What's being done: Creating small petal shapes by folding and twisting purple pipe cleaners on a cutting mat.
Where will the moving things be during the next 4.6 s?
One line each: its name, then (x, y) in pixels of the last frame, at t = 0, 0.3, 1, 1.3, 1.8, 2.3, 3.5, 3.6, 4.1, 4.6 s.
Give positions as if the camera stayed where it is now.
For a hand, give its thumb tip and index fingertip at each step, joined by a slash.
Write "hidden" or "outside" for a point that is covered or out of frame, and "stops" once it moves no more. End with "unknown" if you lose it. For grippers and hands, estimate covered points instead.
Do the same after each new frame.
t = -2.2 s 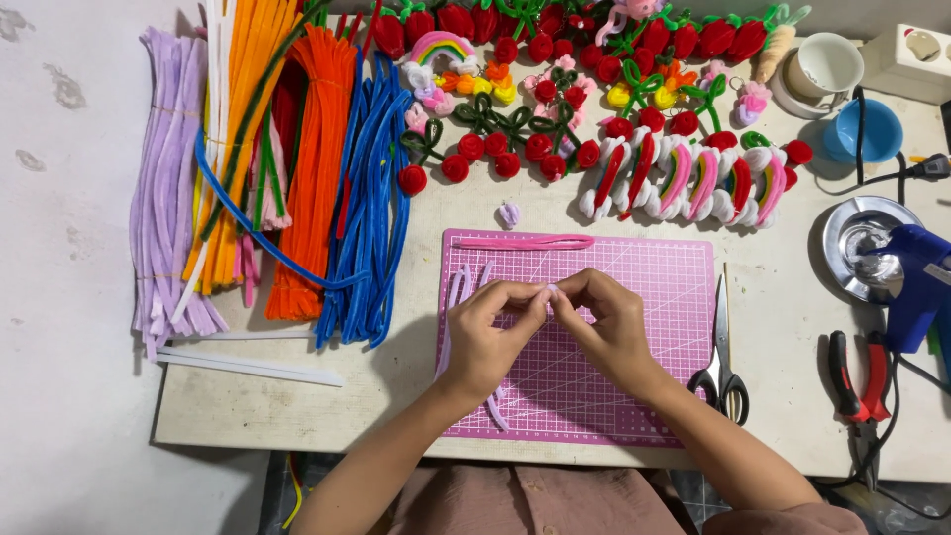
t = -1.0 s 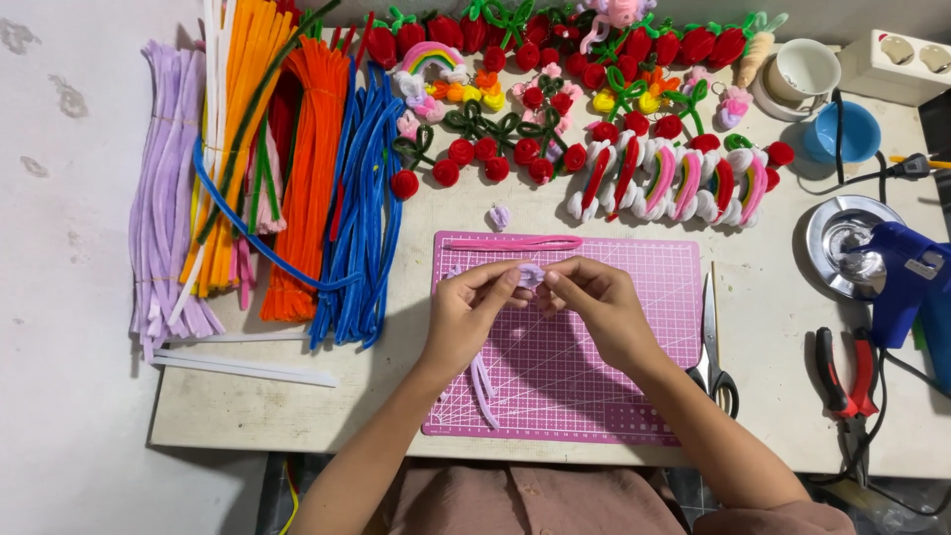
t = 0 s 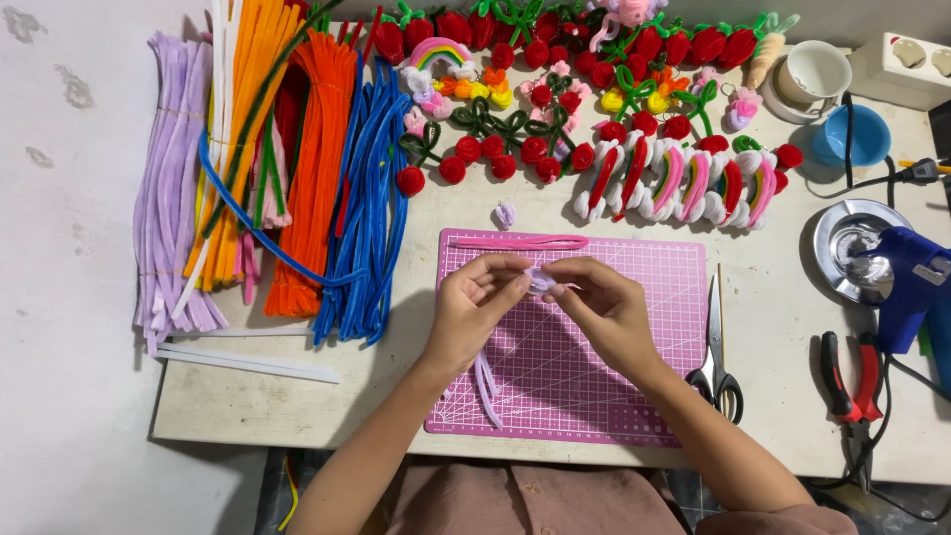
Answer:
left hand: (530, 281)/(529, 261) (532, 284)/(523, 272) (523, 277)/(531, 276) (533, 282)/(532, 268) (533, 280)/(534, 269) (541, 289)/(548, 279) (524, 273)/(528, 262) (520, 270)/(525, 259) (523, 274)/(518, 252) (528, 281)/(523, 260)
right hand: (549, 288)/(542, 269) (541, 291)/(538, 273) (536, 290)/(535, 277) (538, 289)/(542, 263) (543, 281)/(544, 270) (553, 280)/(549, 271) (529, 287)/(529, 263) (526, 293)/(525, 262) (531, 290)/(525, 278) (533, 291)/(525, 295)

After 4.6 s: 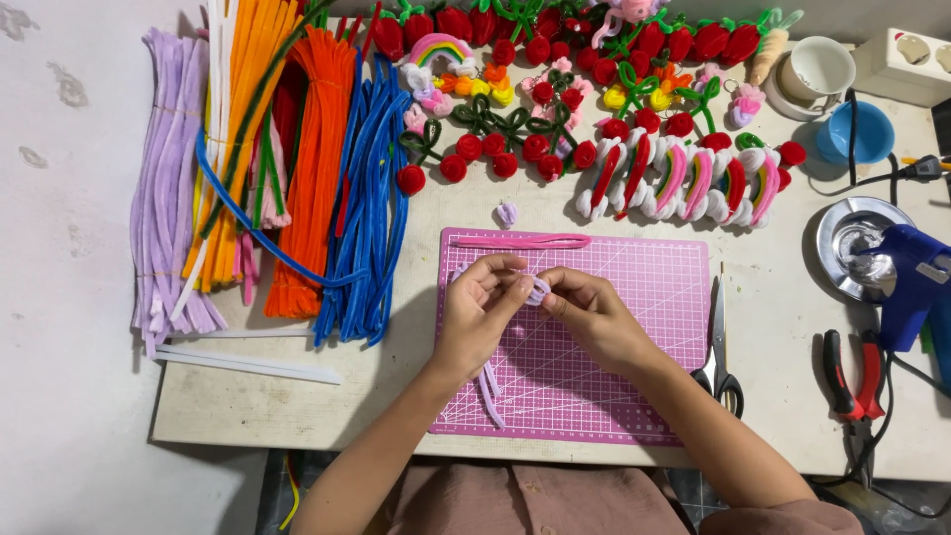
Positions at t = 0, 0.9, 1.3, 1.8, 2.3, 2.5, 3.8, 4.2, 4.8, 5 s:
folded purple pipe cleaner petal: (536, 290) (555, 270) (548, 244) (545, 239) (542, 227) (540, 217) (535, 218) (545, 207) (536, 222) (531, 221)
left hand: (533, 281)/(528, 260) (498, 256)/(519, 250) (537, 250)/(539, 230) (533, 241)/(540, 227) (510, 217)/(518, 200) (498, 218)/(500, 181) (528, 233)/(520, 200) (516, 214)/(515, 192) (513, 222)/(513, 212) (515, 226)/(514, 220)
right hand: (537, 291)/(529, 295) (563, 268)/(558, 258) (549, 242)/(551, 232) (536, 248)/(537, 233) (544, 234)/(548, 215) (541, 214)/(548, 208) (527, 221)/(529, 204) (550, 206)/(549, 195) (532, 227)/(535, 204) (526, 226)/(531, 205)

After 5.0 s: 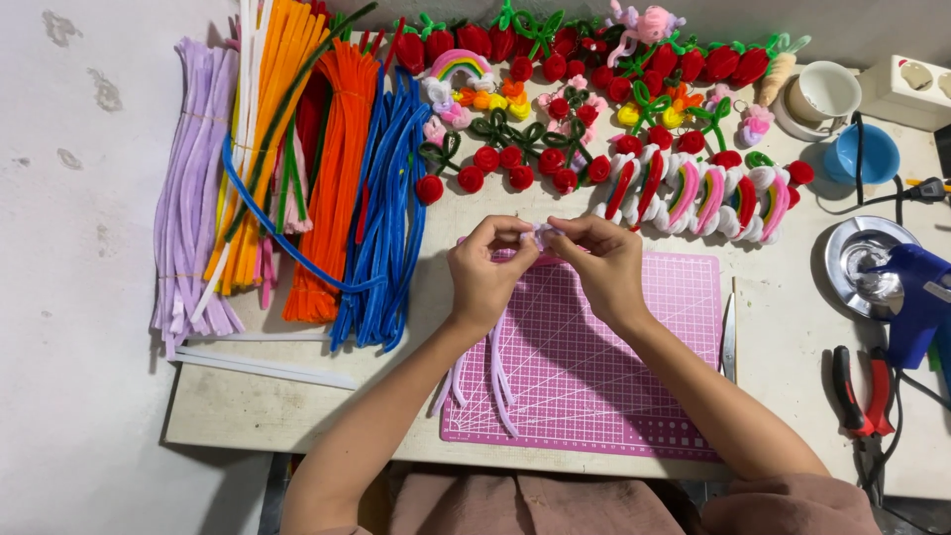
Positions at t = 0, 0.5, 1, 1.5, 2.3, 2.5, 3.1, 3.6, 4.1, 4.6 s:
left hand: (531, 236)/(531, 231) (521, 226)/(523, 217) (515, 247)/(515, 227) (521, 239)/(522, 217) (545, 234)/(551, 214) (547, 237)/(551, 223) (544, 234)/(551, 225) (548, 234)/(541, 204) (553, 237)/(543, 218) (545, 233)/(533, 206)
right hand: (542, 237)/(547, 216) (538, 229)/(542, 208) (550, 242)/(544, 225) (554, 232)/(541, 215) (555, 231)/(555, 215) (553, 233)/(550, 217) (558, 230)/(552, 221) (562, 217)/(558, 216) (559, 229)/(557, 232) (566, 225)/(562, 210)

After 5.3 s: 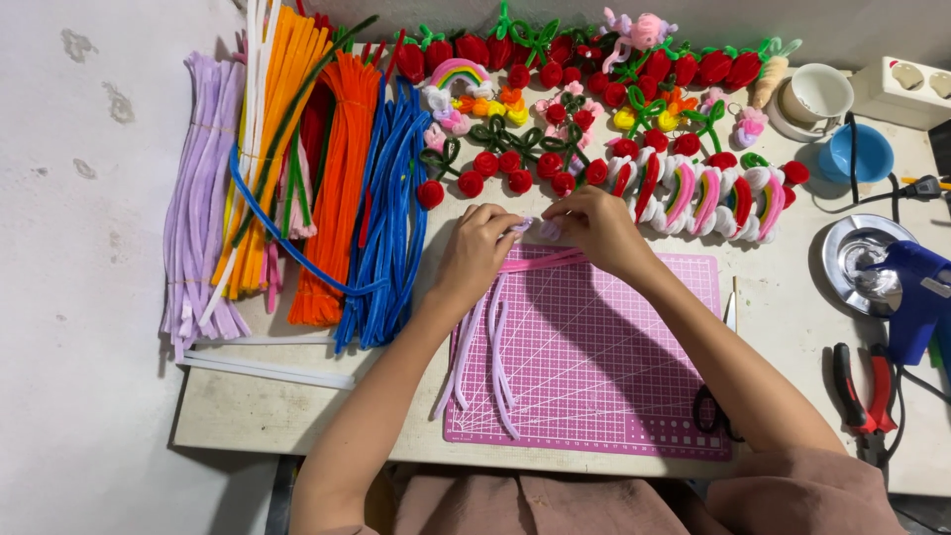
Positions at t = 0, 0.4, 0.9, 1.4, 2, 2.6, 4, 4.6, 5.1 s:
short purple pipe cleaner: (495, 360) (495, 360) (495, 360) (564, 379) (553, 319) (565, 345) (554, 299) (551, 321) (557, 324)
short purple pipe cleaner: (495, 337) (495, 337) (495, 337) (525, 332) (477, 364) (492, 400) stops
left hand: (517, 236)/(522, 224) (511, 217)/(516, 214) (500, 254)/(513, 242) (511, 325)/(523, 316) (502, 316)/(508, 298) (559, 357)/(569, 349) (554, 309)/(552, 309) (549, 315)/(545, 319) (553, 343)/(541, 284)
right hand: (555, 223)/(543, 215) (573, 218)/(553, 206) (488, 372)/(515, 356) (529, 350)/(532, 349) (568, 338)/(551, 315) (574, 325)/(572, 324) (555, 323)/(562, 305) (554, 337)/(567, 329) (570, 339)/(609, 327)

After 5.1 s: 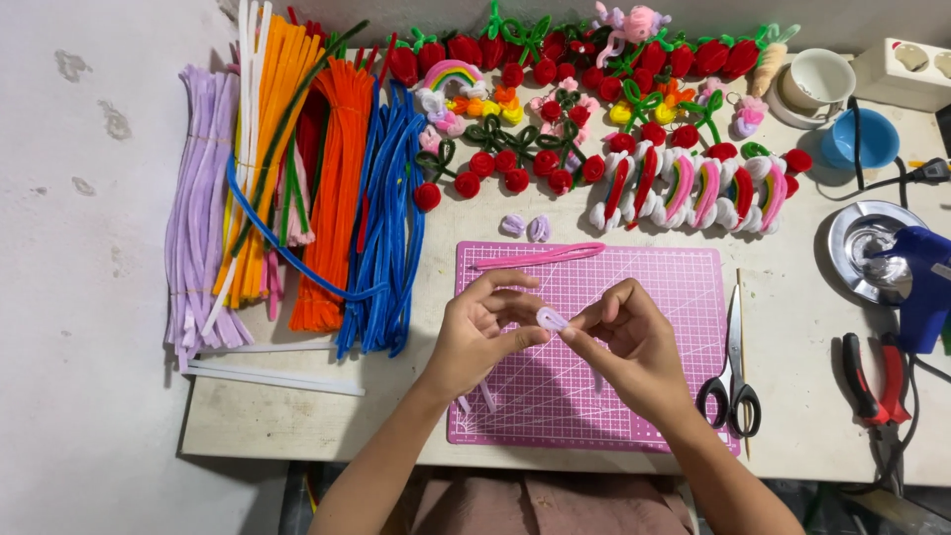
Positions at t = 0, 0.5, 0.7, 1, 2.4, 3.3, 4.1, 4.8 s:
short purple pipe cleaner: (554, 321) (567, 359) (556, 330) (556, 310) (554, 301) (550, 298) (553, 303) (547, 314)
left hand: (551, 340)/(537, 282) (567, 364)/(567, 350) (563, 339)/(559, 335) (548, 304)/(552, 323) (551, 298)/(545, 293) (547, 303)/(541, 305) (558, 313)/(552, 307) (557, 306)/(554, 306)
right hand: (568, 336)/(607, 323) (573, 364)/(593, 327) (571, 346)/(601, 314) (563, 317)/(577, 346) (580, 327)/(560, 325) (565, 304)/(559, 296) (569, 291)/(565, 298) (573, 313)/(565, 316)

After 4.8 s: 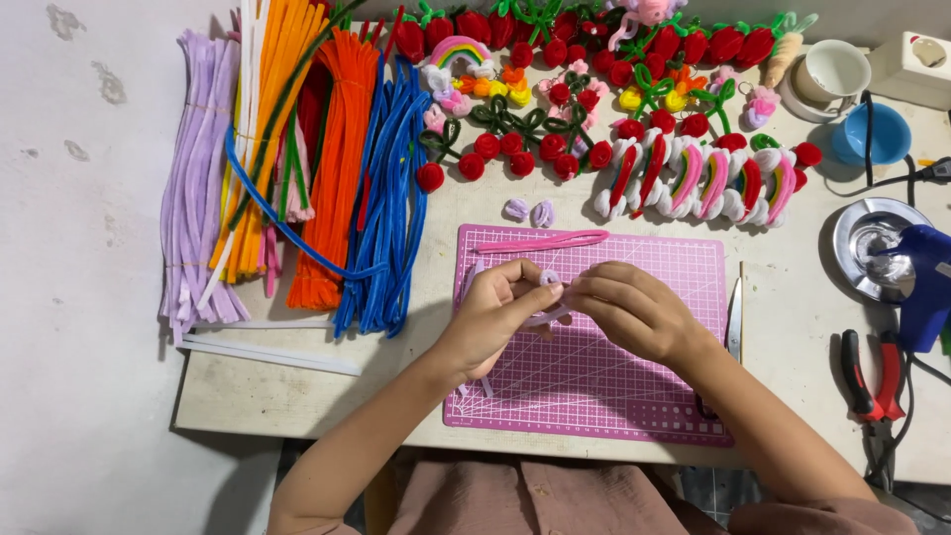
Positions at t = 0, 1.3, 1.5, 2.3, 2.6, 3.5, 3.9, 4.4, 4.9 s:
short purple pipe cleaner: (551, 297) (564, 302) (565, 302) (575, 299) (579, 299) (566, 282) (567, 284) (559, 282) (554, 302)
left hand: (561, 289)/(558, 290) (558, 292)/(559, 287) (569, 293)/(567, 287) (567, 310)/(565, 298) (573, 316)/(571, 307) (557, 283)/(561, 296) (564, 282)/(558, 288) (553, 286)/(553, 289) (556, 303)/(561, 302)
right hand: (578, 296)/(569, 299) (578, 311)/(574, 303) (571, 331)/(579, 306) (589, 312)/(570, 304) (584, 306)/(577, 312) (592, 286)/(604, 270) (585, 274)/(582, 271) (582, 282)/(577, 265) (579, 308)/(576, 308)

